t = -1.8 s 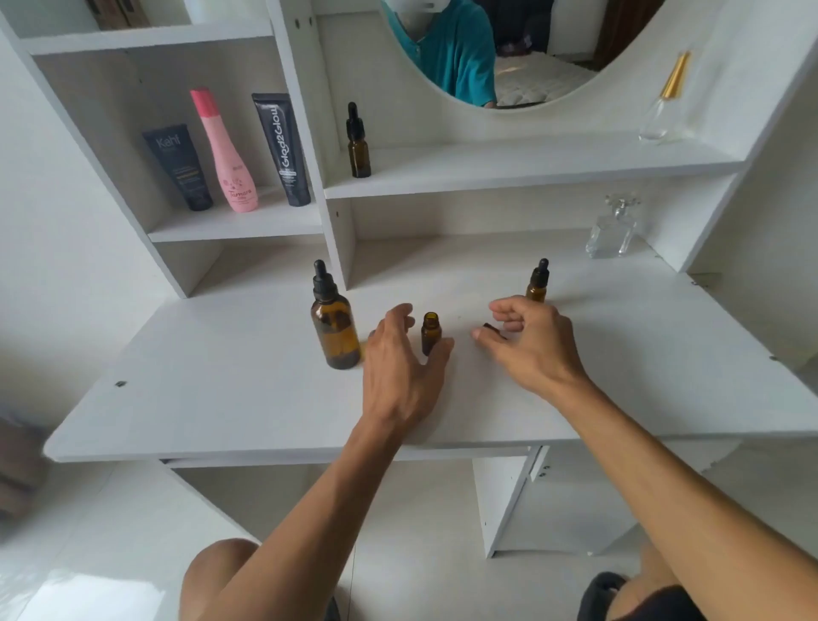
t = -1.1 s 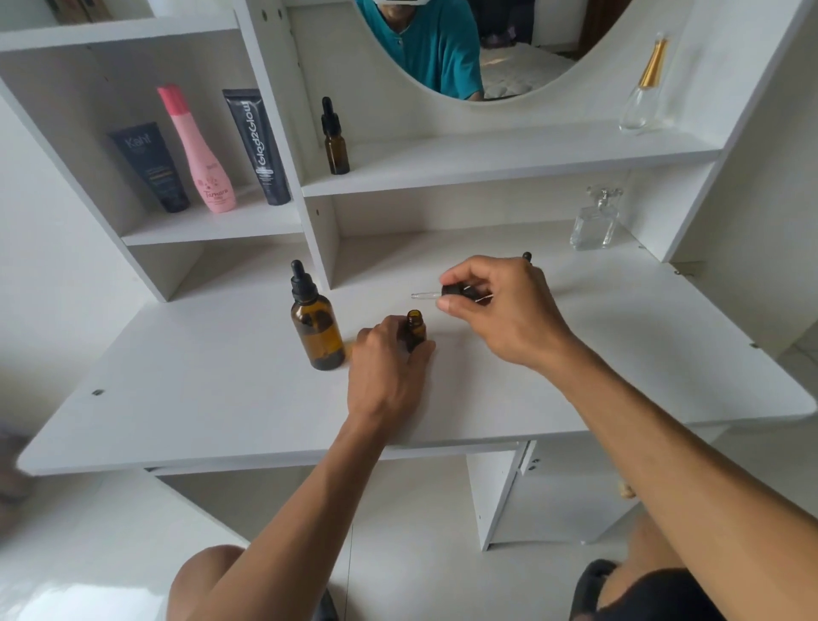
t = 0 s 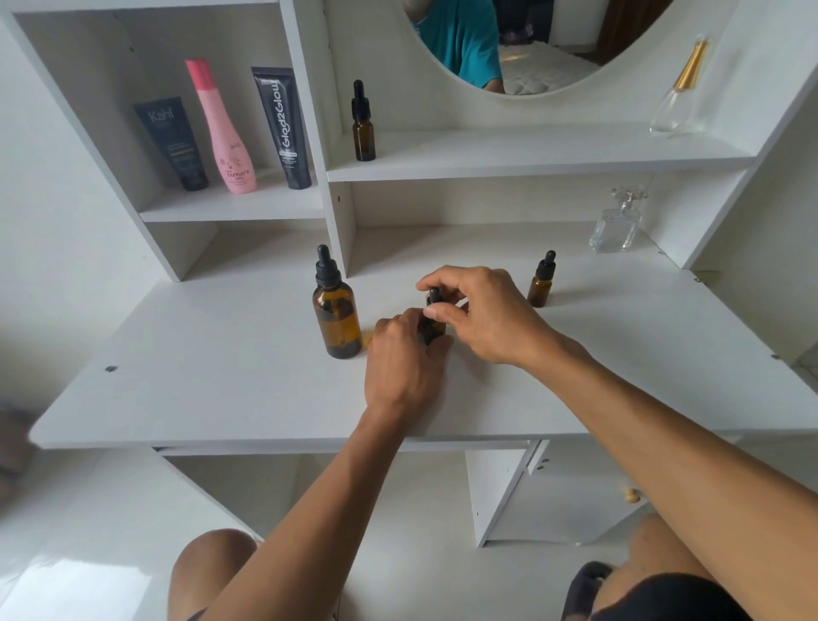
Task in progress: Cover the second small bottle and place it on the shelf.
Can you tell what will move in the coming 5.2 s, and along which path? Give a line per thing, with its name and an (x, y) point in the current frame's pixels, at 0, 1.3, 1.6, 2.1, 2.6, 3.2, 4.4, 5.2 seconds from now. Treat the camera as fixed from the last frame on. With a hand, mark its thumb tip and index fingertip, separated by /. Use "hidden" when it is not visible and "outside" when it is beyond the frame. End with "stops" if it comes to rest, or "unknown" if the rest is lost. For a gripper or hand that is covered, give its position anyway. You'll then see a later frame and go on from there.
small amber glass bottle: (432, 329) (430, 329) (430, 329) (429, 329) (430, 328) (430, 330) (402, 142) (403, 139)
small black dropper cap: (436, 298) (436, 301) (437, 300) (436, 300) (435, 301) (437, 304) (404, 97) (401, 100)
left hand: (444, 331)/(438, 325) (442, 332)/(435, 326) (442, 331)/(434, 327) (443, 332)/(436, 330) (445, 330)/(437, 328) (449, 336)/(436, 331) (452, 310)/(424, 283) (451, 312)/(426, 286)
right hand: (427, 306)/(419, 285) (433, 308)/(424, 287) (430, 309)/(424, 288) (433, 309)/(425, 288) (434, 309)/(425, 287) (433, 320)/(430, 301) (397, 108)/(404, 93) (404, 116)/(426, 82)

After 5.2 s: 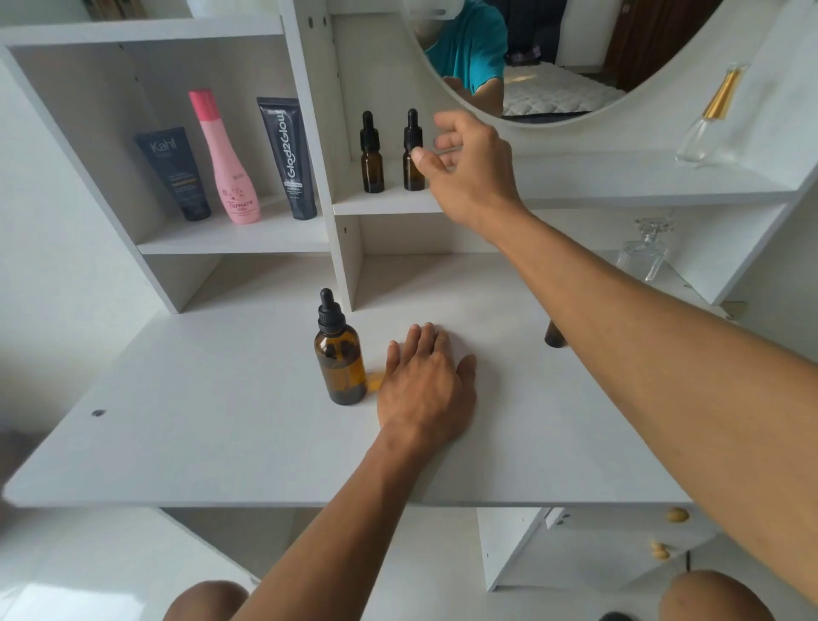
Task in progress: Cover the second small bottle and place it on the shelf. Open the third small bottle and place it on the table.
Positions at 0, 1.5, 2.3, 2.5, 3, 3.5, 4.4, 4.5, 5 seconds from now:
small amber glass bottle: (553, 335) (500, 348) (447, 376) (446, 374) (446, 370) stops
small black dropper cap: hidden (512, 316) (452, 348) (452, 347) (452, 345) (451, 345) (451, 345) (453, 342) (455, 324)
left hand: (465, 353)/(437, 322) (474, 375)/(448, 337) (455, 378)/(459, 374) (460, 377)/(460, 377) (469, 370)/(457, 368) (468, 372)/(453, 376) (465, 371)/(450, 375) (466, 371)/(453, 367) (467, 372)/(451, 361)
right hand: (416, 147)/(440, 112) (502, 327)/(503, 302) (439, 357)/(446, 333) (440, 355)/(445, 336) (447, 352)/(443, 338) (440, 353)/(446, 340) (437, 357)/(441, 334) (447, 353)/(440, 331) (448, 337)/(439, 311)

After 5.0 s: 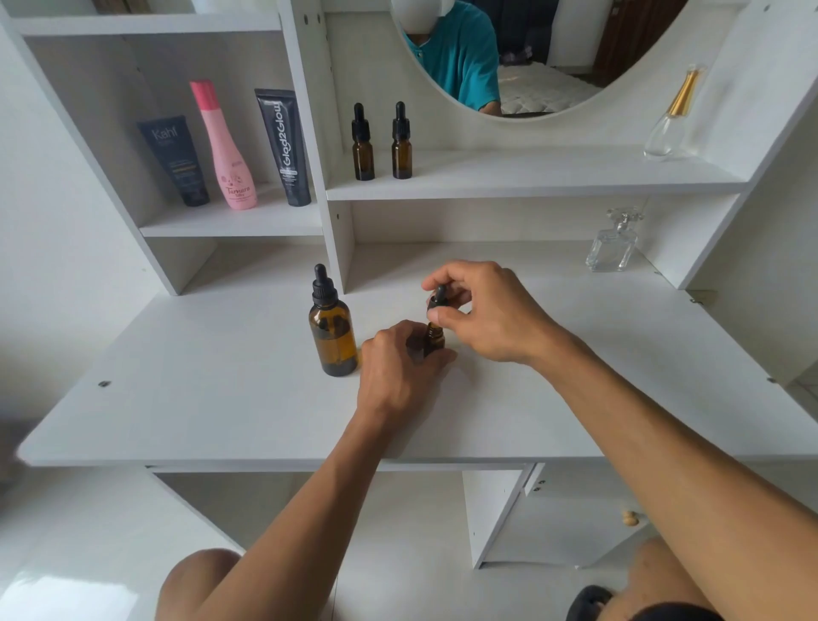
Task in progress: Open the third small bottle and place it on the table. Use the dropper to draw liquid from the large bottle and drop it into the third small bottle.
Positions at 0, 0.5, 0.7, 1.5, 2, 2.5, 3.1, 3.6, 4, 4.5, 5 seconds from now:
small black dropper cap: (438, 298) (502, 316) (505, 333) (503, 339) stops
large black-capped glass dropper: (323, 286) (323, 286) (323, 286) (323, 286) (323, 286) (322, 282) (323, 227) (314, 244) (320, 277) (321, 285) (327, 233)
left hand: (450, 346)/(436, 336) (447, 352)/(435, 340) (446, 353)/(434, 339) (448, 355)/(424, 331) (377, 358)/(351, 360) (353, 329)/(321, 309) stops
right hand: (432, 312)/(425, 288) (486, 319)/(490, 304) (491, 334)/(495, 316) (478, 349)/(498, 315) (446, 302)/(457, 277) (299, 294)/(321, 265) (304, 231)/(313, 222) (297, 208)/(309, 230) (305, 248)/(316, 265) (306, 255)/(314, 271) (317, 199)/(324, 209)

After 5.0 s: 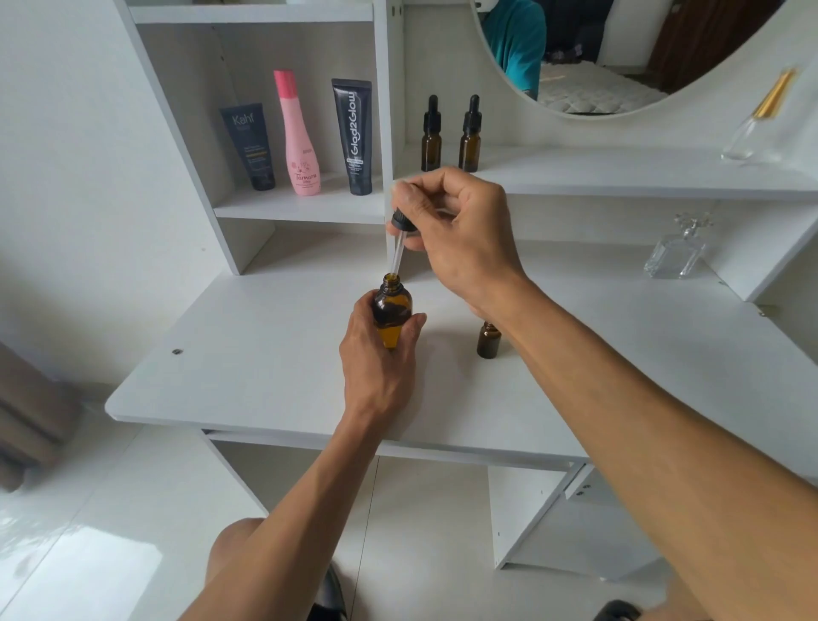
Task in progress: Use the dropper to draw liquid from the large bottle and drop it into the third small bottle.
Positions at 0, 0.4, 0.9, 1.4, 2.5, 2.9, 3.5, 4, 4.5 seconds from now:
large black-capped glass dropper: (404, 220) (444, 179) (548, 219) (540, 242) (513, 254) (508, 253) (509, 256) (504, 215) (418, 181)
right hand: (400, 186)/(403, 197) (451, 136)/(442, 151) (555, 183)/(549, 196) (546, 208)/(541, 222) (508, 220)/(511, 239) (501, 218)/(504, 239) (502, 221)/(506, 241) (506, 178)/(502, 192) (420, 141)/(407, 147)

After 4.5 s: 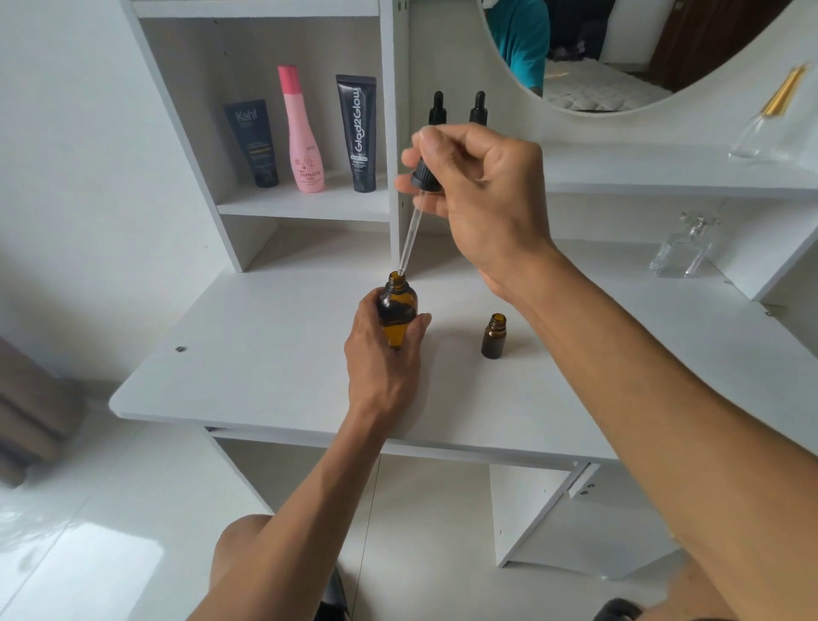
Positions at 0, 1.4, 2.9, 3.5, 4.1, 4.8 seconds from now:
large black-capped glass dropper: (426, 178) (396, 276) (502, 195) (541, 239) (529, 246) (520, 248)
right hand: (429, 137)/(415, 143) (388, 243)/(386, 259) (510, 158)/(498, 169) (545, 201)/(538, 213) (533, 210)/(527, 226) (519, 210)/(517, 230)

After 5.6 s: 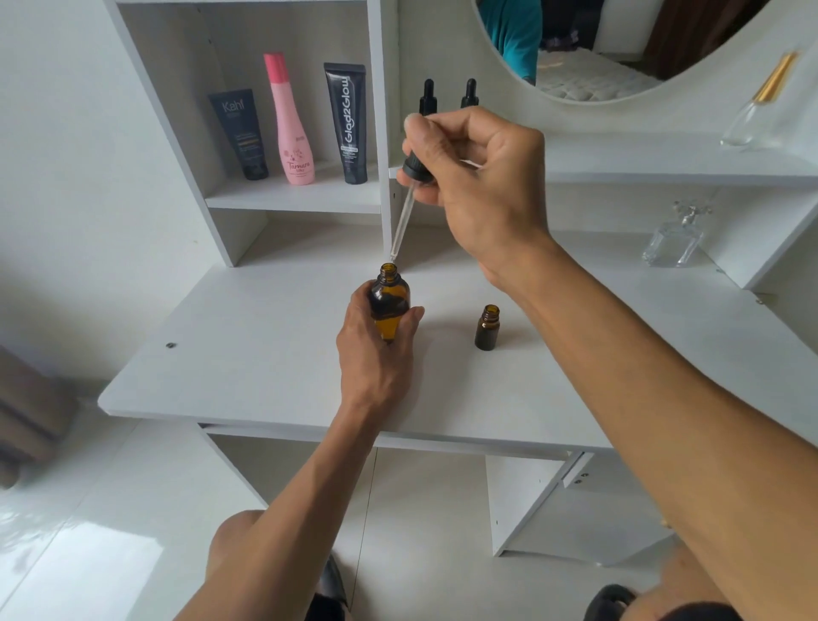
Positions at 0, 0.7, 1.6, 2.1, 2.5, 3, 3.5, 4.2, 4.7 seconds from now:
large black-capped glass dropper: (418, 168) (394, 192) (388, 255) (388, 257) (389, 250) (402, 218) (416, 187) (535, 197) (534, 228)
right hand: (414, 121)/(414, 137) (385, 152)/(388, 169) (374, 221)/(382, 238) (374, 223)/(382, 240) (376, 219)/(383, 229) (394, 185)/(401, 192) (412, 148)/(417, 156) (532, 154)/(537, 169) (530, 186)/(537, 201)

